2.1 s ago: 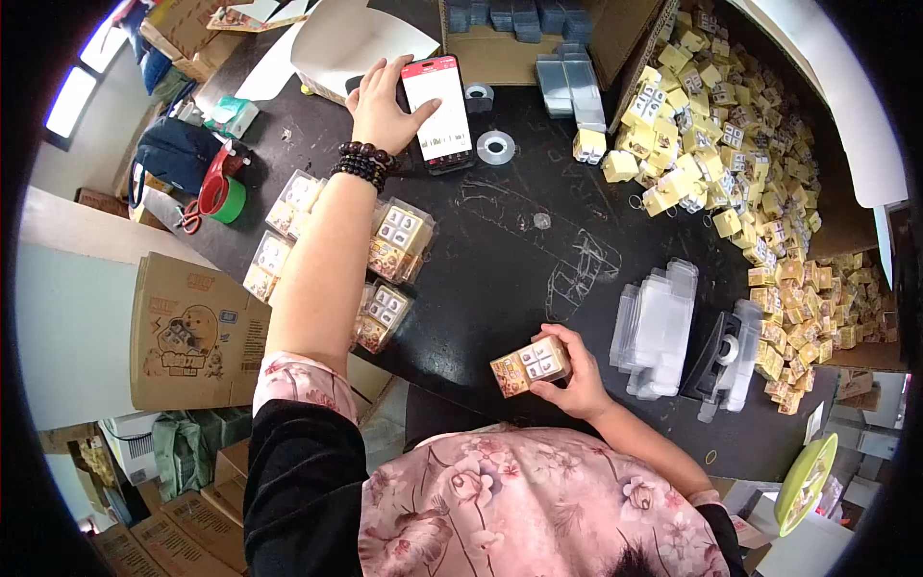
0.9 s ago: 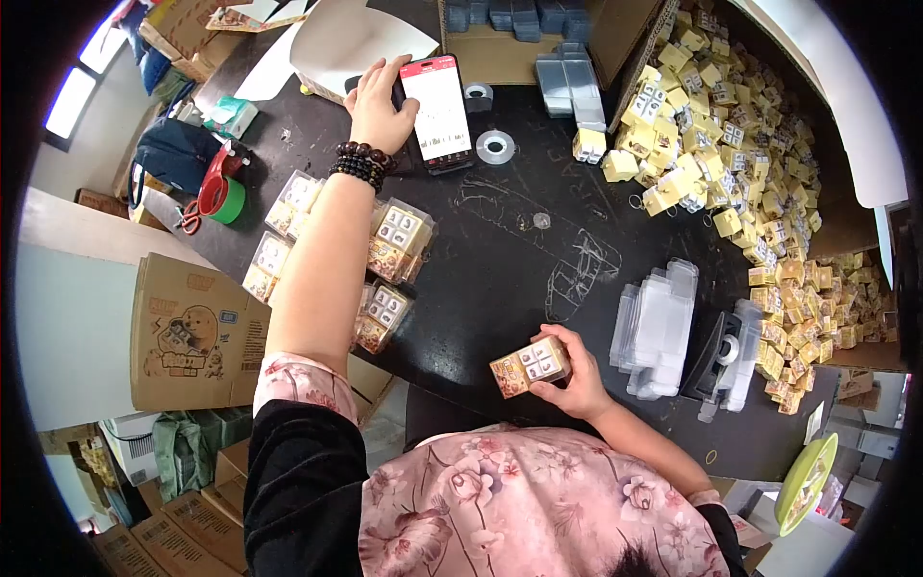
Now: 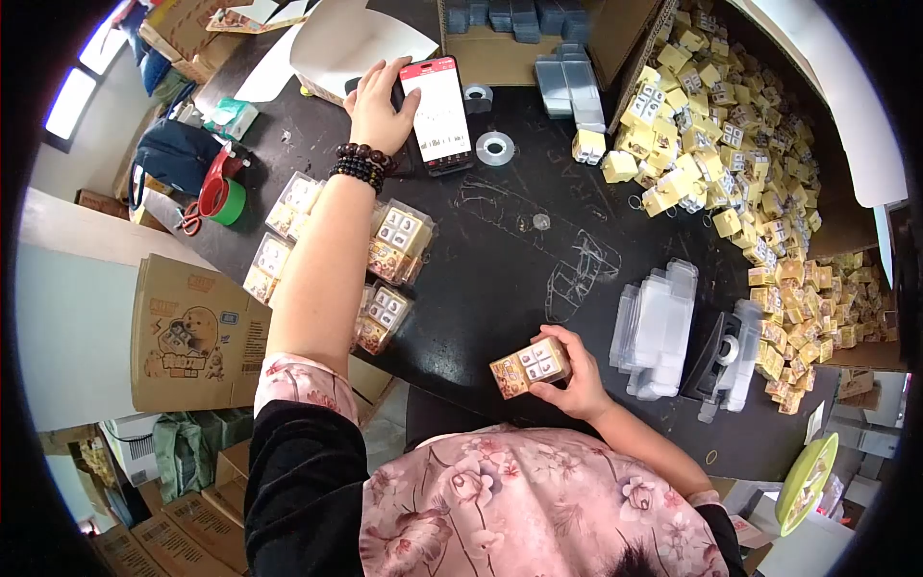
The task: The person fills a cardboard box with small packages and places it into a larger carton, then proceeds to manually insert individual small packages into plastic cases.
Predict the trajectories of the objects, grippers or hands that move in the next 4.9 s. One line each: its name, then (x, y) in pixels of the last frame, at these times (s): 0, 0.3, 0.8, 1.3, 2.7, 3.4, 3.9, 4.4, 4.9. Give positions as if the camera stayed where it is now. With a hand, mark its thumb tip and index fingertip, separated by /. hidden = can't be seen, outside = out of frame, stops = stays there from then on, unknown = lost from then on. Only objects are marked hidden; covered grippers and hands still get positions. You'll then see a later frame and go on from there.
small clear-cased yellow package: (529, 366) (527, 367) (524, 367) (521, 368) (368, 330) stops
left hand: (416, 93)/(409, 58) (408, 93)/(405, 56) (408, 92)/(407, 56) (364, 58)/(367, 42) (338, 381)/(335, 380) (483, 403)/(487, 401) (476, 421)/(476, 418) (495, 419)/(498, 406) (574, 439)/(543, 320)

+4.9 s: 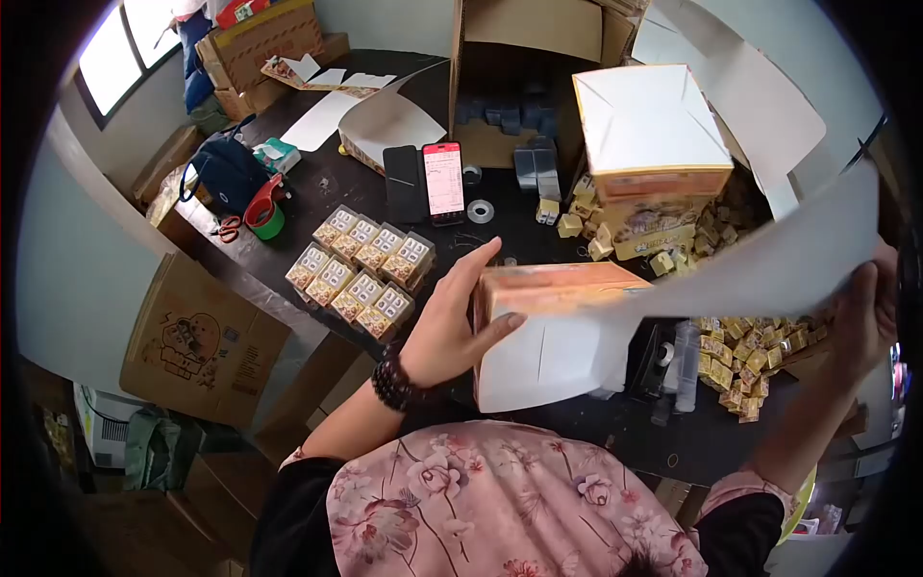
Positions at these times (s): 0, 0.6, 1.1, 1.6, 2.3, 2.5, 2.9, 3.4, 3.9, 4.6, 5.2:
small clear-cased yellow package: (384, 310) (384, 310) (384, 310) (384, 310) (384, 310) (384, 310) (384, 310) (384, 310) (384, 310) (388, 315) (595, 360)
yellow display box with white interior: (555, 325) (514, 347) (508, 349) (509, 356) (517, 347) (523, 345) (527, 352) (533, 349) (531, 348) (533, 341) (533, 341)
yellow display box with white interior: (652, 144) (608, 282) (597, 260) (682, 100) (724, 116) (728, 115) (720, 62) (708, 74) (705, 71) (713, 92) (713, 92)
bunch of cased yellow packages: (348, 290) (348, 290) (348, 290) (348, 290) (348, 290) (348, 290) (348, 290) (348, 290) (348, 290) (350, 299) (536, 344)
left hand: (520, 319)/(499, 246) (455, 290)/(476, 290) (436, 294)/(460, 289) (433, 309)/(457, 305) (454, 304)/(472, 304) (468, 293)/(486, 292) (491, 273)/(504, 282) (511, 261)/(499, 269) (502, 272)/(479, 246) (328, 278)/(322, 286) (491, 361)/(469, 305)
right hand: (860, 269)/(853, 251) (611, 292)/(615, 243) (627, 275)/(613, 257) (865, 152)/(852, 135) (785, 167)/(785, 160) (819, 128)/(822, 143) (843, 106)/(839, 126) (781, 156)/(767, 169) (755, 143)/(765, 154) (379, 302)/(377, 301) (586, 367)/(612, 321)

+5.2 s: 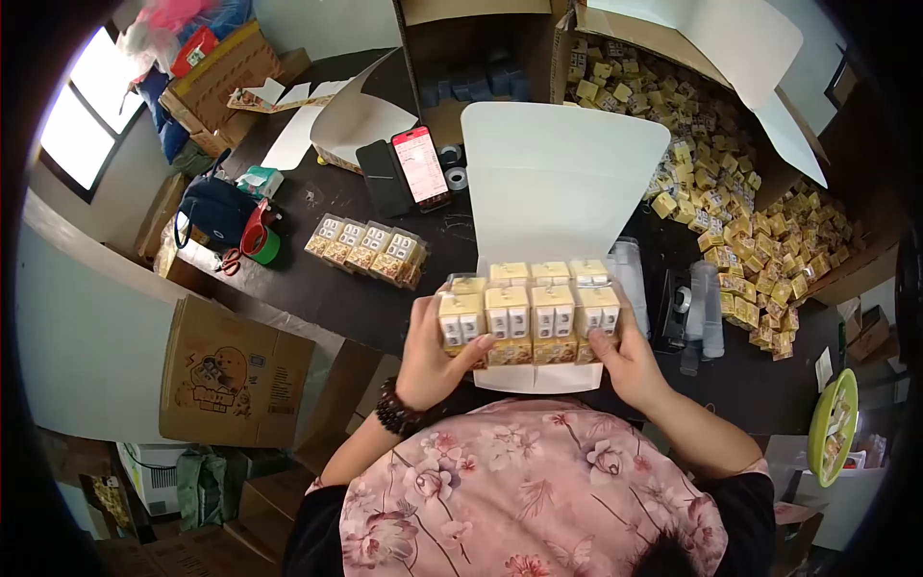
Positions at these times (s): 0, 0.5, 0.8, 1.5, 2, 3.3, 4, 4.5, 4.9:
small clear-cased yellow package: (597, 320) (595, 302) (588, 295) (578, 261) stops
yellow display box with white interior: (539, 310) (539, 310) (539, 310) (539, 310) (523, 292) (527, 276) stops
bunch of cased yellow packages: (529, 314) (546, 282) (543, 279) (534, 245) stops
bunch of cased yellow packages: (366, 250) (366, 250) (366, 250) (366, 250) (366, 250) (542, 308) (541, 295) stops
small clear-cased yellow package: hidden hidden hidden hidden (317, 232) (489, 324) (476, 307) stops
left hand: (488, 340)/(456, 287) (497, 321)/(474, 258) (503, 315)/(477, 253) (508, 358)/(514, 319) (482, 314)/(477, 293) (506, 348)/(478, 298) (495, 334)/(457, 280) (489, 326)/(459, 293) (487, 324)/(461, 299)
right hand: (590, 330)/(611, 275) (578, 325)/(613, 273) (579, 313)/(595, 271) (544, 332)/(541, 316) (517, 325)/(514, 303) (577, 342)/(610, 292) (576, 336)/(591, 298) (571, 335)/(587, 310) (578, 337)/(595, 308)

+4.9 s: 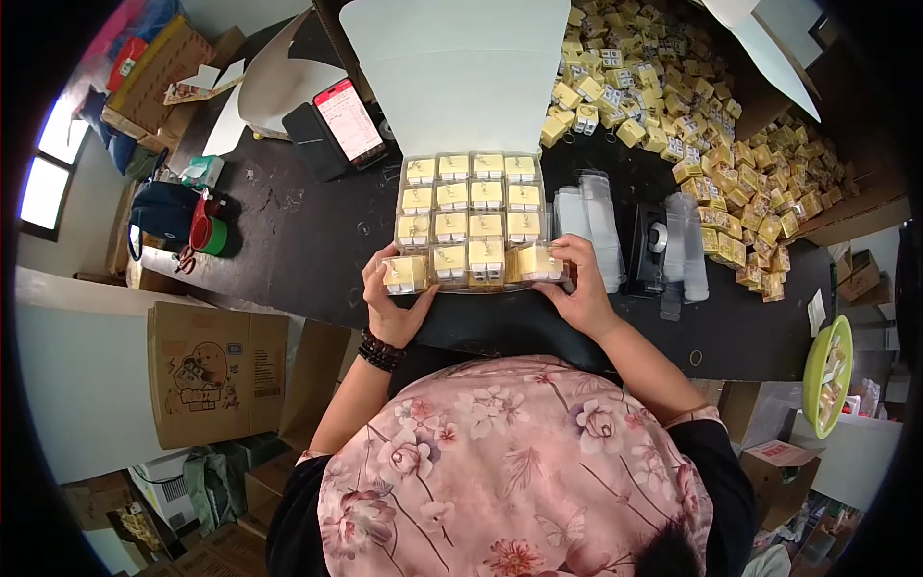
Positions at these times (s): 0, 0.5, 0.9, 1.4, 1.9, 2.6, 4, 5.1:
bunch of cased yellow packages: (469, 245) (463, 247) (458, 249) (441, 257) (441, 257) (441, 257) hidden hidden
small clear-cased yellow package: (405, 273) (400, 273) (404, 262) (412, 260) (420, 293) (437, 221) hidden hidden
left hand: (432, 283)/(389, 263) (432, 285)/(402, 261) (423, 283)/(411, 241) (425, 288)/(389, 242) (407, 260)/(408, 221) (414, 292)/(416, 251) (417, 270)/(399, 196) (435, 303)/(427, 263)
right hand: (537, 287)/(552, 254) (505, 305)/(502, 261) (485, 296)/(473, 245) (413, 283)/(398, 240) (436, 312)/(418, 259) (451, 215)/(452, 182) (533, 260)/(519, 195) (532, 296)/(529, 276)

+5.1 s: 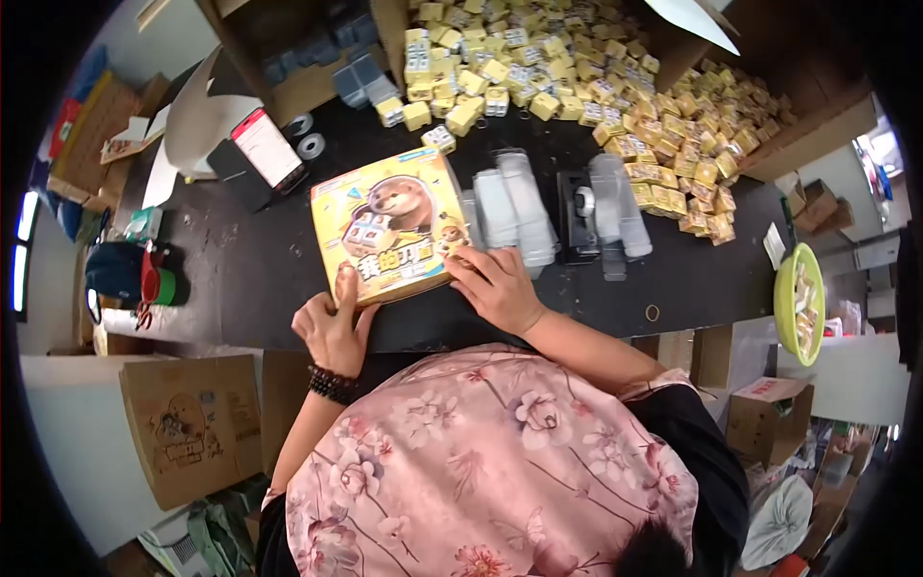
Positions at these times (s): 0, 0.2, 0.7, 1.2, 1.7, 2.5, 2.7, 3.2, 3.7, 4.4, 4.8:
yellow display box with white interior: (392, 226) (397, 227) (397, 227) (396, 226) (395, 222) (395, 222) (394, 222) (393, 223) (394, 222) (317, 272) (216, 311)
piece of clear tape: hidden hidden (599, 262) (505, 317) (420, 290) (424, 286) hidden hidden hidden hidden hidden
left hand: (370, 309)/(352, 271) (449, 325)/(457, 292) (564, 269)/(582, 233) (394, 310)/(400, 231) (399, 289)/(394, 233) (413, 283)/(391, 232) (417, 283)/(392, 234) (416, 283)/(392, 232) (415, 282)/(391, 235) (270, 331)/(274, 310) (174, 355)/(182, 343)
right hand: (461, 284)/(452, 264) (594, 241)/(609, 231) (601, 260)/(597, 261) (508, 324)/(507, 321) (419, 293)/(420, 293) (423, 290)/(444, 294) (449, 283)/(463, 294) (458, 267)/(471, 237) (467, 265)/(476, 242) (392, 310)/(381, 267) (373, 342)/(358, 323)

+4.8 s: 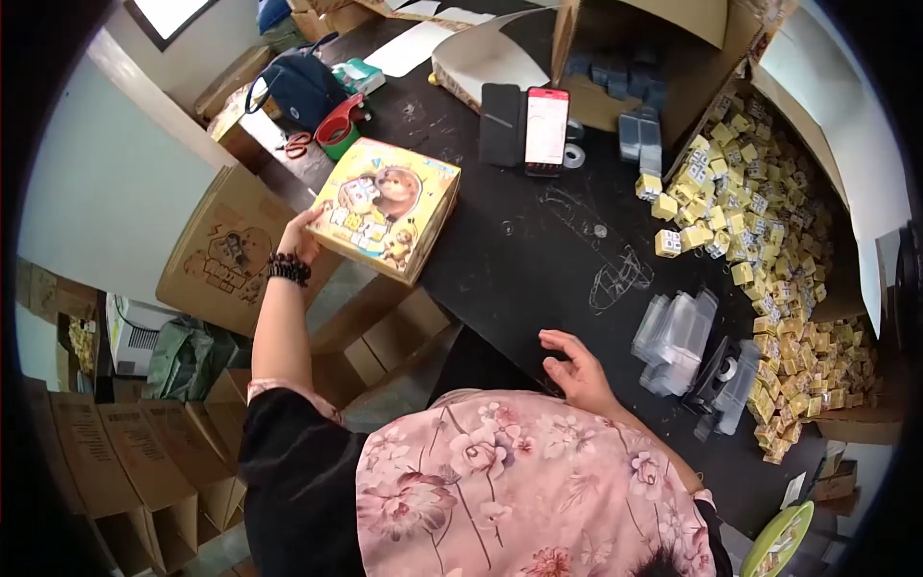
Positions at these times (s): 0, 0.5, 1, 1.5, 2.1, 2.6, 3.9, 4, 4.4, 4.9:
yellow display box with white interior: (385, 206) (362, 205) (351, 345) (371, 345) (371, 339) (366, 335) (429, 355) (421, 358) (389, 334) (389, 334)
large open brown carton: (378, 332) (378, 332) (378, 332) (378, 332) (378, 328) (366, 328) (377, 347) (376, 351) (355, 342) (366, 350)
left hand: (316, 207)/(330, 203) (337, 224)/(345, 224) (328, 371)/(322, 360) (345, 364)/(356, 359) (344, 358)/(354, 350) (337, 353)/(342, 347) (431, 362)/(438, 370) (404, 350)/(411, 353) (399, 362)/(392, 351) (401, 340)/(398, 330)
right hand: (545, 363)/(541, 337) (560, 339)/(559, 326) (566, 332)/(564, 324) (570, 335)/(567, 327) (433, 338)/(434, 327) (431, 363)/(436, 360) (435, 385)/(438, 382) (427, 385)/(430, 382) (432, 373)/(431, 371) (678, 348)/(693, 334)

